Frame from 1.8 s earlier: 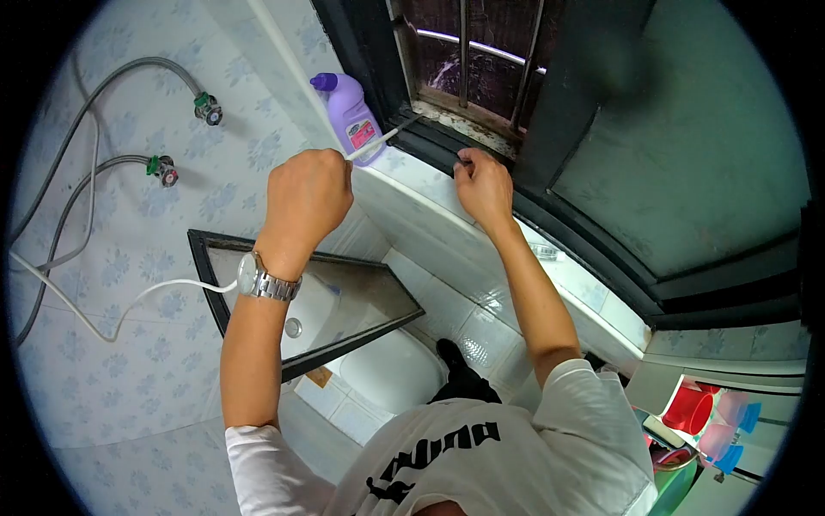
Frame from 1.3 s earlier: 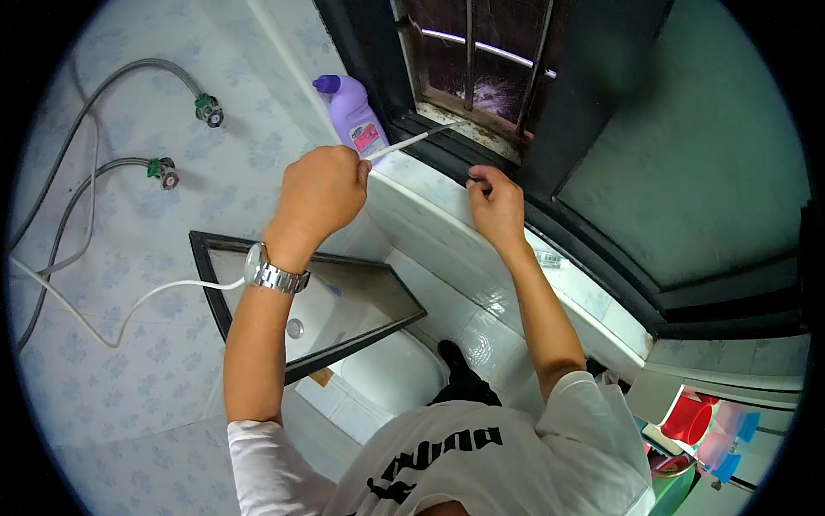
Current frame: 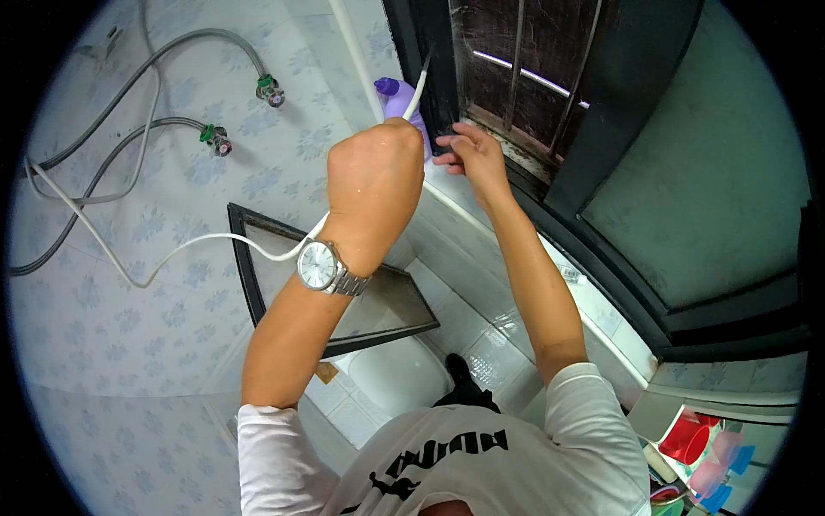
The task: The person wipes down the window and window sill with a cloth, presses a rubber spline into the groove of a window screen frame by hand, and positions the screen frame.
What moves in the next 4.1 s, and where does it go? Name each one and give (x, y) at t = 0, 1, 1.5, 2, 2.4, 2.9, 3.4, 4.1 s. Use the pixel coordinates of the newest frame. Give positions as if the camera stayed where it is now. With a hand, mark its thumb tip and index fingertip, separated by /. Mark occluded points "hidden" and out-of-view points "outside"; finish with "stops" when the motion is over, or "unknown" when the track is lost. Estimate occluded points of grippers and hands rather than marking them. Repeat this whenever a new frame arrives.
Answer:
thin white water hose: (232, 236) (241, 226) (239, 240) (237, 238) (237, 234) (269, 221) (230, 241) (217, 255)
left hand: (402, 143)/(395, 150) (431, 145)/(436, 147) (435, 173)/(436, 176) (428, 164)/(418, 172) (437, 128)/(424, 140) (443, 128)/(430, 118) (372, 152)/(358, 155) (403, 94)/(369, 106)
right hand: (456, 138)/(456, 126) (508, 216)/(508, 204) (509, 221)/(509, 208) (502, 203)/(499, 190) (483, 111)/(464, 111) outside unknown

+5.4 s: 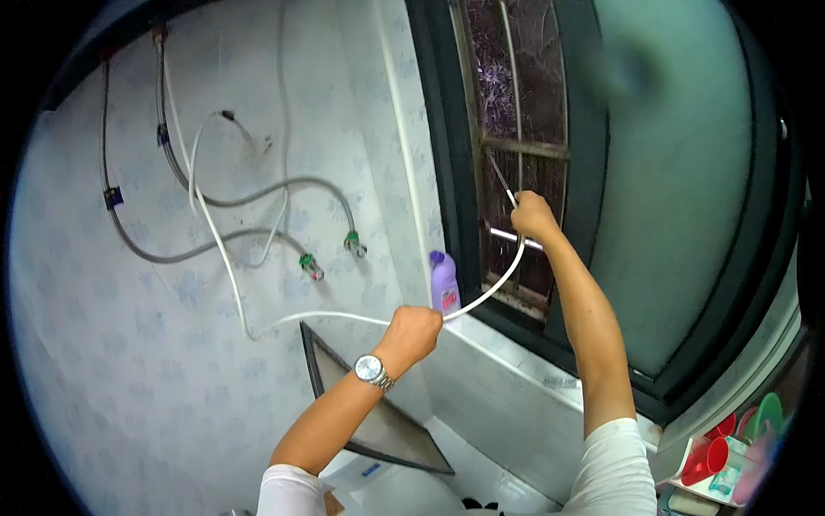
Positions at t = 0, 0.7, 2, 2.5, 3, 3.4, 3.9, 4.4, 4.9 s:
thin white water hose: (355, 317) (369, 370) (323, 377) (328, 374) (331, 374) (328, 383) (324, 389) (325, 390) (336, 402)
black-framed window screen: (367, 413) (367, 413) (352, 409) (351, 406) (350, 405) (350, 404) (351, 405) (344, 408) (344, 408)
left hand: (430, 325)/(427, 327) (363, 411)/(349, 412) (317, 396)/(314, 414) (318, 394)/(315, 413) (316, 395)/(315, 412) (315, 396)/(315, 414) (315, 395)/(317, 413) (276, 377)/(281, 388) (301, 371)/(294, 359)
right hand: (521, 211)/(518, 208) (529, 321)/(525, 314) (385, 347)/(374, 345) (372, 338)/(361, 337) (365, 347)/(359, 346) (387, 360)/(386, 362) (403, 368)/(400, 369) (404, 377)/(394, 376) (399, 410)/(395, 415)

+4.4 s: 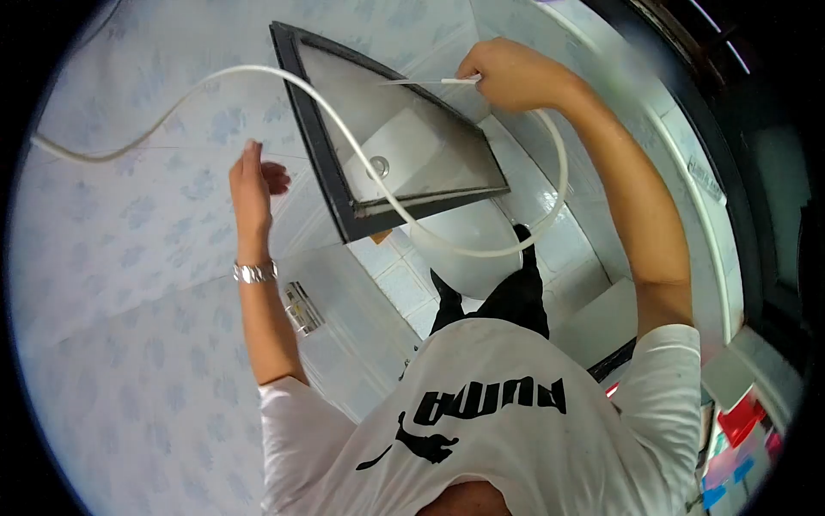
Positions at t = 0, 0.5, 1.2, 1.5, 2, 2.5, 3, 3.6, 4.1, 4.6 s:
thin white water hose: (342, 126) (364, 148) (344, 130) (325, 113) (313, 111) (324, 104) (332, 98) (326, 115) (324, 180) (333, 250)
left hand: (248, 140)/(269, 146) (292, 104)/(277, 88) (272, 89)/(260, 74) (223, 43)/(214, 46) (220, 39)/(206, 31) (224, 38)/(205, 29) (224, 40)/(201, 33) (226, 41)/(211, 33) (278, 200)/(290, 224) (316, 241)/(316, 276)
right hand: (494, 87)/(471, 82) (492, 160)/(480, 164) (496, 123)/(491, 118) (466, 127)/(460, 124) (448, 131)/(444, 127) (417, 145)/(416, 132) (391, 160)/(390, 140) (387, 198)/(381, 178) (442, 251)/(436, 241) (437, 294)/(430, 284)

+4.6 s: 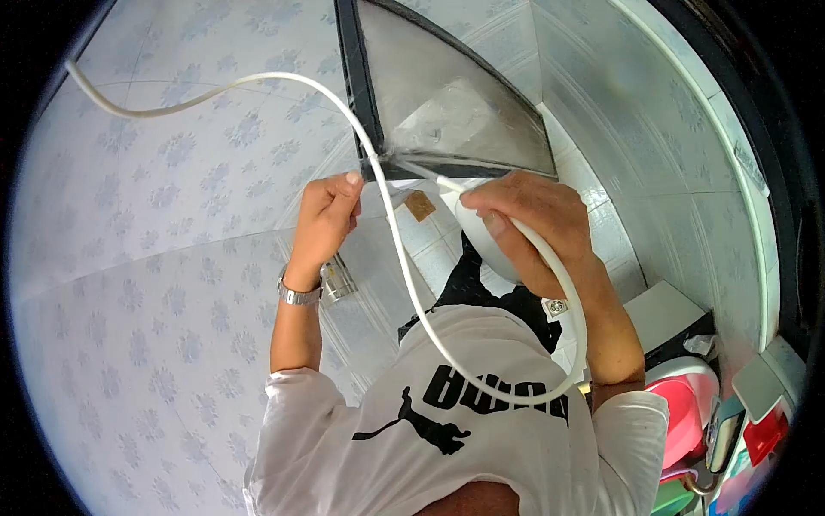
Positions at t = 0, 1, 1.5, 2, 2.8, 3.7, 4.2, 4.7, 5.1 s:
thin white water hose: (373, 157) (348, 66) (401, 38) (376, 26) (384, 16) (384, 47) (382, 48) (383, 51) (383, 63)
black-framed window screen: (436, 103) (415, 96) (424, 93) (424, 93) (424, 92) (430, 99) stops
left hand: (356, 169)/(351, 212) (366, 112)/(381, 129) (316, 76)/(303, 70) (300, 14)/(293, 0) (320, 9)/outside (323, 10)/outside (319, 9)/outside (314, 9)/outside (301, 8)/outside
right hand: (483, 220)/(475, 204) (390, 91)/(382, 70) (443, 76)/(439, 61) (425, 64)/(426, 57) (457, 71)/(458, 67) (485, 95)/(488, 93) (483, 96)/(486, 96) (493, 112)/(493, 113) (506, 128)/(506, 126)

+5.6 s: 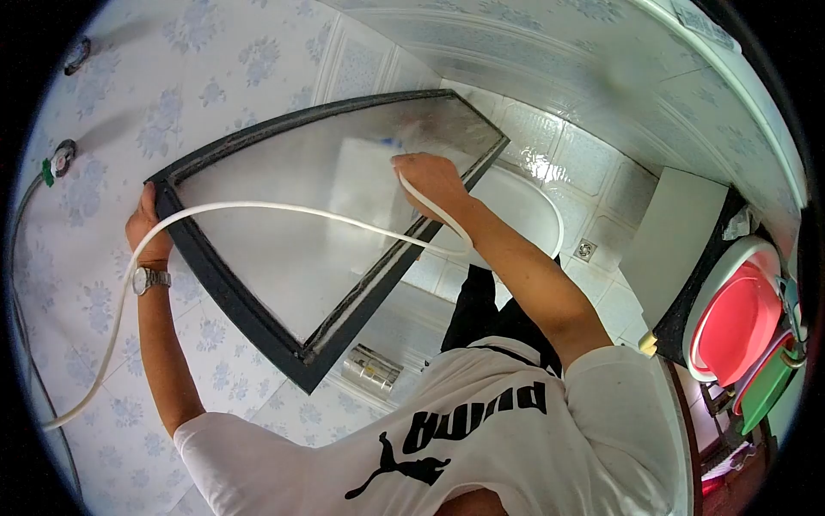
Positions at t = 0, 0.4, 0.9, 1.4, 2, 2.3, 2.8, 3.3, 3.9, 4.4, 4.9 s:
thin white water hose: (258, 204) (264, 203) (278, 200) (282, 203) (282, 218) (302, 227) (298, 226) (295, 222) (294, 223) (290, 222) (297, 219)
black-framed window screen: (322, 217) (324, 217) (328, 215) (334, 209) (338, 208) (349, 199) (341, 202) (339, 205) (341, 203) (335, 204) (329, 205)
right hand: (413, 177)/(413, 174) (427, 180)/(428, 179) (460, 181)/(460, 173) (472, 180)/(473, 172) (497, 182)/(494, 173) (494, 184)/(492, 180) (498, 187)/(495, 184) (504, 185)/(503, 172) (505, 170)/(505, 166) (498, 159)/(497, 156) (491, 129)/(488, 124)

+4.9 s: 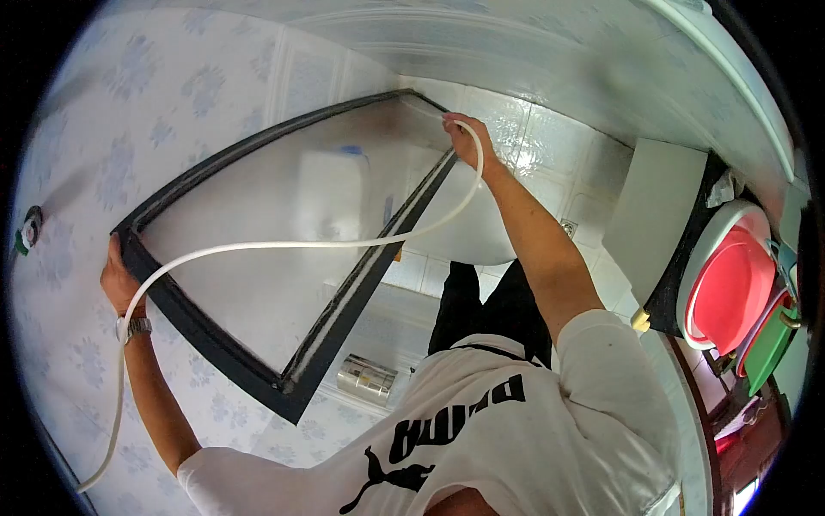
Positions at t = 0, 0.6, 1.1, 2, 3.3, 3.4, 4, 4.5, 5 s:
thin white water hose: (264, 245) (265, 243) (261, 241) (249, 261) (201, 282) (197, 284) (178, 279) (155, 269) (173, 246)
black-framed window screen: (286, 232) (284, 237) (285, 240) (275, 242) (258, 243) (261, 243) stops
left hand: (125, 255)/(115, 233) (128, 253)/(123, 237) (126, 256)/(120, 236) (135, 254)/(122, 241) (140, 240)/(128, 224) (138, 243)/(127, 227) (147, 242)/(135, 226) (148, 238)/(137, 224) (152, 237)/(137, 224)
right hand: (449, 124)/(446, 119) (428, 95)/(425, 92) (410, 85)/(407, 86) (316, 96)/(311, 103) (222, 153)/(216, 158) (223, 159)/(220, 162) (197, 241)/(187, 234) (190, 260)/(174, 253) (231, 234)/(218, 223)

